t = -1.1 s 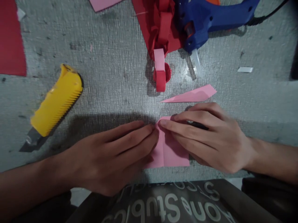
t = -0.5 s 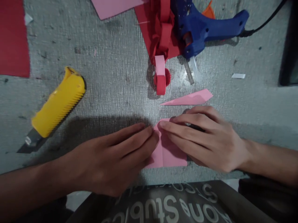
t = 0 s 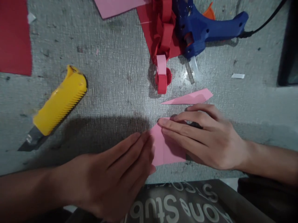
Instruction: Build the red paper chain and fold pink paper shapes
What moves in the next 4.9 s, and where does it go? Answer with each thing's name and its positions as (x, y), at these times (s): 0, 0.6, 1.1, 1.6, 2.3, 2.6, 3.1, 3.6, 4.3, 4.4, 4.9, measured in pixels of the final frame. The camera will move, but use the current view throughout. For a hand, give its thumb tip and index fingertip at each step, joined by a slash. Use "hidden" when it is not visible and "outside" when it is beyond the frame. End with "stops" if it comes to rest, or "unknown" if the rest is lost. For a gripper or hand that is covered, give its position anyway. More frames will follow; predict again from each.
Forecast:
left hand: (146, 178)/(153, 159) (144, 170)/(154, 159) (147, 161)/(154, 150) (149, 158)/(157, 147) (146, 155)/(157, 145) (144, 157)/(157, 145) (146, 156)/(157, 143) (147, 152)/(159, 137) (148, 145)/(155, 139) stops
right hand: (177, 137)/(163, 129) (178, 137)/(167, 134) (173, 130)/(176, 117) (172, 133)/(186, 126) (179, 145)/(168, 140) (179, 146)/(171, 143) (175, 147)/(173, 145) stops

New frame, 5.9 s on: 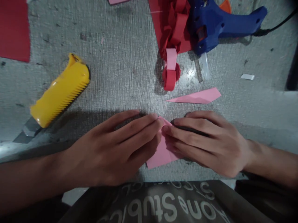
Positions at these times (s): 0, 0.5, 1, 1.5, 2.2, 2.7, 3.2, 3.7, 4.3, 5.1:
pink paper sheet with folds: (163, 145) (164, 146) (164, 146) (165, 144) (158, 146) (148, 119) (149, 116) (150, 115) (151, 112) (149, 111)
left hand: (150, 145)/(159, 137) (151, 145)/(161, 135) (152, 144)/(162, 134) (148, 145)/(160, 136) (150, 138)/(155, 134) (155, 158)/(158, 144) (145, 156)/(147, 148) (147, 147)/(148, 142) (142, 125)/(136, 125) (142, 158)/(154, 139)
right hand: (175, 146)/(174, 143) (173, 146)/(171, 138) (177, 147)/(180, 143) (182, 147)/(188, 147) (180, 146)/(174, 145) (179, 143)/(172, 138) (183, 146)/(175, 142) (182, 147)/(168, 141) (183, 149)/(168, 139) (179, 144)/(171, 140)

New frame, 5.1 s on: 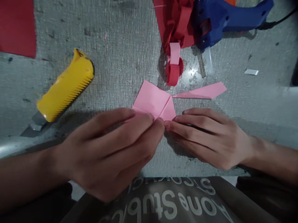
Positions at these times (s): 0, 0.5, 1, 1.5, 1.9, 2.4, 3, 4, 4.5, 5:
left hand: (146, 152)/(157, 134) (146, 152)/(157, 129) (148, 147)/(157, 129) (148, 145)/(156, 129) (150, 139)/(157, 128) (150, 133)/(157, 127) (149, 135)/(156, 127) (153, 138)/(160, 126) (152, 138)/(159, 126) (146, 147)/(157, 135)
right hand: (182, 140)/(174, 136) (183, 141)/(177, 138) (181, 140)/(179, 139) (180, 143)/(178, 138) (180, 145)/(179, 137) (181, 140)/(180, 137) (183, 143)/(184, 138) (177, 134)/(172, 132) (183, 138)/(172, 133) (188, 138)/(172, 132)

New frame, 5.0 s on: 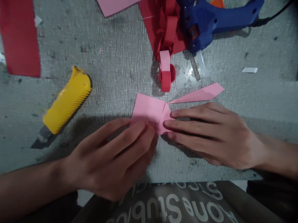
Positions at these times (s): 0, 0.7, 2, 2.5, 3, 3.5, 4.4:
pink paper sheet with folds: (150, 115) (151, 115) (151, 115) (152, 115) (151, 116) (150, 116) (169, 132)
narrow folded pink paper dart: (202, 94) (202, 94) (202, 94) (202, 94) (202, 94) (202, 94) (210, 83)
left hand: (144, 153)/(155, 141) (147, 145)/(156, 133) (143, 159)/(155, 133) (162, 161)/(166, 133) (151, 159)/(146, 146) (131, 149)/(128, 150) (151, 156)/(156, 152)
right hand: (186, 144)/(170, 138) (178, 144)/(171, 134) (179, 142)/(175, 139) (181, 142)/(175, 141) (181, 141)/(177, 141) (181, 142)/(177, 141) (187, 125)/(181, 121)

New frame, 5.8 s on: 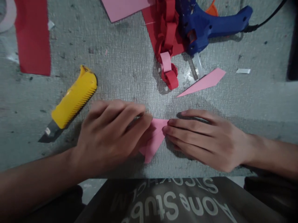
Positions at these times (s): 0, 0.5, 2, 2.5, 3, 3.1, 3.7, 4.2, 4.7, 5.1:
pink paper sheet with folds: (153, 138) (154, 141) (156, 143) (158, 145) (158, 144) (158, 145) (157, 147) (157, 147) (159, 147) (159, 146)
left hand: (148, 126)/(146, 119) (152, 125)/(151, 130) (148, 150)/(153, 146) (149, 152)/(156, 144) (148, 154)/(158, 144) (149, 153)/(159, 144) (154, 149)/(160, 140) (154, 147)/(157, 143) (152, 150)/(160, 143) (146, 159)/(163, 145)

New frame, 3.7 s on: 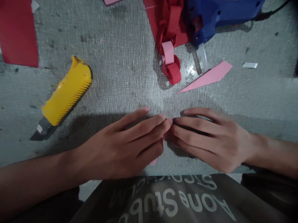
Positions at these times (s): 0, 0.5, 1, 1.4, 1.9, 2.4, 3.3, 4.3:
left hand: (154, 147)/(160, 138) (154, 146)/(157, 141) (152, 148)/(160, 141) (145, 158)/(163, 143) (146, 149)/(161, 139) (147, 152)/(161, 140) (137, 167)/(149, 161) (143, 142)/(136, 145)
right hand: (180, 143)/(174, 141) (183, 143)/(173, 140) (182, 144)/(175, 139) (181, 144)/(176, 140) (183, 144)/(176, 139) (180, 143)/(175, 140) (184, 143)/(173, 135) (183, 144)/(172, 139)

